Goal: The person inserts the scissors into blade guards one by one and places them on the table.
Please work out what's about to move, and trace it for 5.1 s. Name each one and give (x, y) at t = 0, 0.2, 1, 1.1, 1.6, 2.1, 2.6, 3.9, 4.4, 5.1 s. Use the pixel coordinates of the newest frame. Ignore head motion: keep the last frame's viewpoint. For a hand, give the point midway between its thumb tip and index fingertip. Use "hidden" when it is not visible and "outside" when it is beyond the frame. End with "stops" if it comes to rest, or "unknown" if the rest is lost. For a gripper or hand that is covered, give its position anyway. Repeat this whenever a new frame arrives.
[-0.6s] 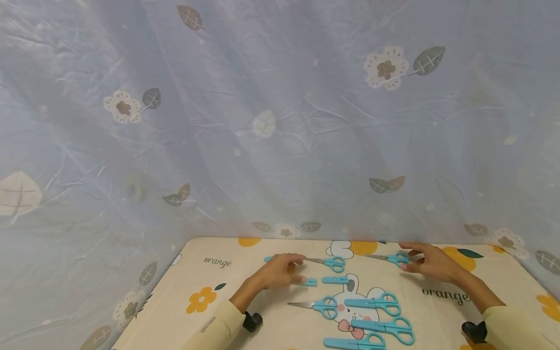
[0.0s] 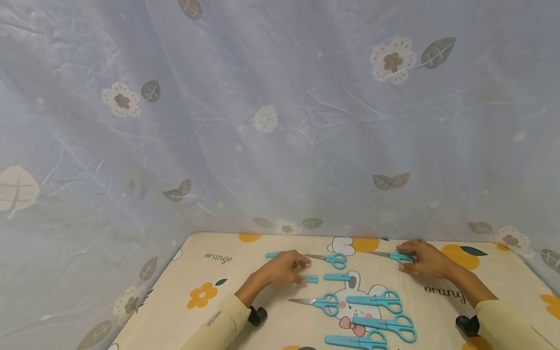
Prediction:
small blue-handled scissors: (395, 256) (394, 256) (395, 261) (395, 261) (400, 263) (395, 288) (385, 306) (371, 317) stops
blue plastic blade guard: (309, 279) (308, 279) (308, 283) (307, 283) (301, 278) (298, 277) (302, 291) (312, 311) (313, 313) (320, 316)
left hand: (307, 272) (307, 275) (306, 282) (305, 282) (296, 274) (295, 275) (297, 288) (305, 306) (307, 308) (313, 310)
right hand: (396, 257) (396, 258) (398, 264) (399, 263) (402, 261) (400, 283) (391, 301) (374, 311) stops

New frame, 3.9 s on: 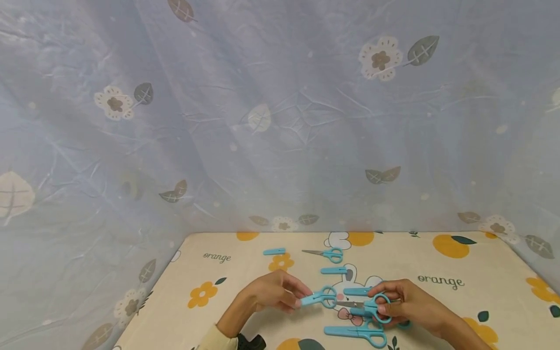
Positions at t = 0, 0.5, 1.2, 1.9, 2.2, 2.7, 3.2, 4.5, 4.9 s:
small blue-handled scissors: (367, 306) (365, 308) (364, 307) (363, 303) (361, 306) (356, 309) (355, 309) (353, 314) (352, 314)
blue plastic blade guard: (311, 300) (312, 302) (319, 305) (324, 303) (324, 308) (327, 311) (329, 310) (331, 313) (331, 314)
left hand: (304, 299) (306, 301) (312, 303) (317, 300) (318, 305) (322, 309) (323, 307) (326, 309) (327, 311)
right hand: (370, 301) (368, 302) (367, 303) (365, 298) (362, 300) (356, 302) (355, 301) (353, 307) (351, 308)

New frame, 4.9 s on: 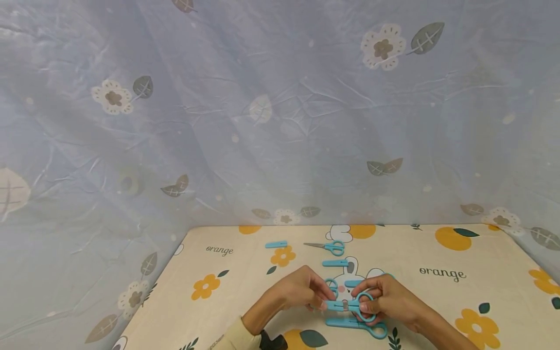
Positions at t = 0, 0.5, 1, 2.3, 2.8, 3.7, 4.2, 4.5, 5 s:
small blue-handled scissors: (353, 305) (353, 306) (352, 305) (353, 300) (353, 298) (351, 301) (351, 299) (347, 296) (353, 284)
blue plastic blade guard: (333, 305) (334, 306) (336, 305) (339, 300) (340, 299) (341, 301) (343, 298) (340, 294) (342, 284)
left hand: (328, 302) (330, 302) (332, 302) (334, 297) (336, 297) (338, 299) (340, 297) (339, 292) (340, 281)
right hand: (352, 299) (352, 299) (351, 299) (353, 296) (352, 295) (349, 296) (348, 294) (345, 290) (351, 279)

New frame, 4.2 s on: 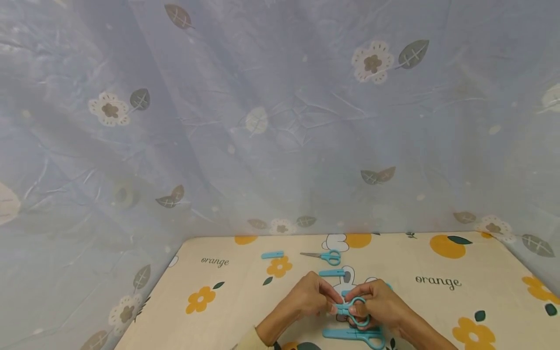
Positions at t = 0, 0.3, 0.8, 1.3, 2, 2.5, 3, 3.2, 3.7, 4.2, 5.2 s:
small blue-handled scissors: (347, 309) (344, 306) (349, 294) (356, 291) (366, 279) (385, 267) (389, 269) (389, 272) stops
blue plastic blade guard: (339, 309) (337, 305) (339, 294) (344, 292) (347, 282) (364, 269) stops
left hand: (336, 307) (336, 303) (337, 291) (339, 288) (335, 278) (323, 276) (308, 278) (301, 279) (284, 273) (276, 264) (276, 248)
right hand: (345, 305) (342, 301) (348, 289) (354, 284) (370, 270) (387, 260) (394, 260) (396, 259) (385, 257) (351, 270) (318, 296)

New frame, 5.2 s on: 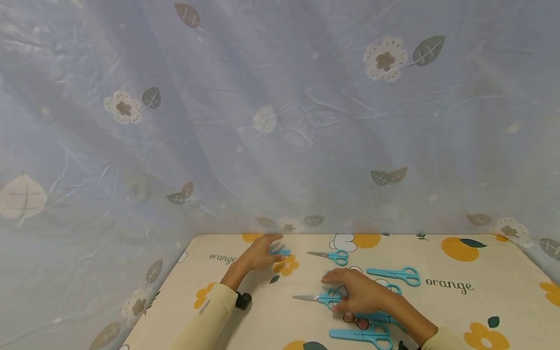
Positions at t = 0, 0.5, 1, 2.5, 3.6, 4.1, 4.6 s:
small blue-handled scissors: (322, 298) (322, 298) (323, 297) (343, 291) (369, 288) (377, 287) (377, 289)
blue plastic blade guard: (281, 253) (281, 253) (283, 255) (283, 260) (295, 274) (308, 279) (311, 285)
left hand: (283, 246) (281, 250) (279, 256) (279, 260) (290, 272) (301, 278) (305, 283)
right hand: (325, 295) (325, 303) (325, 302) (345, 287) (373, 281) (382, 281) (382, 282)

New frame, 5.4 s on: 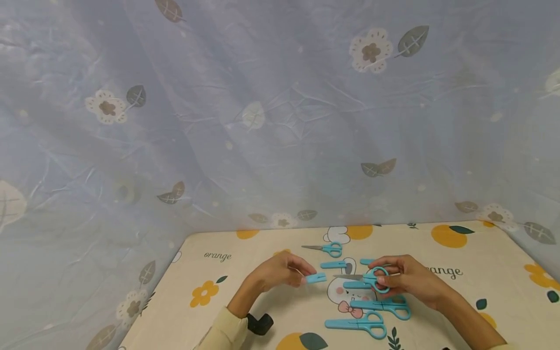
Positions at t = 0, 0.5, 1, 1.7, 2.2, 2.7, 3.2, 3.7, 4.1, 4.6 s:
small blue-handled scissors: (367, 278) (363, 277) (362, 278) (358, 282) (355, 283) (355, 282) (353, 285) stops
blue plastic blade guard: (315, 278) (319, 276) (322, 278) (328, 283) (331, 282) (332, 282) (333, 286) stops
left hand: (309, 276) (313, 274) (315, 276) (321, 281) (324, 279) (323, 280) (325, 283) (325, 285) stops
right hand: (369, 271) (366, 270) (365, 271) (360, 275) (358, 276) (357, 275) (356, 277) stops

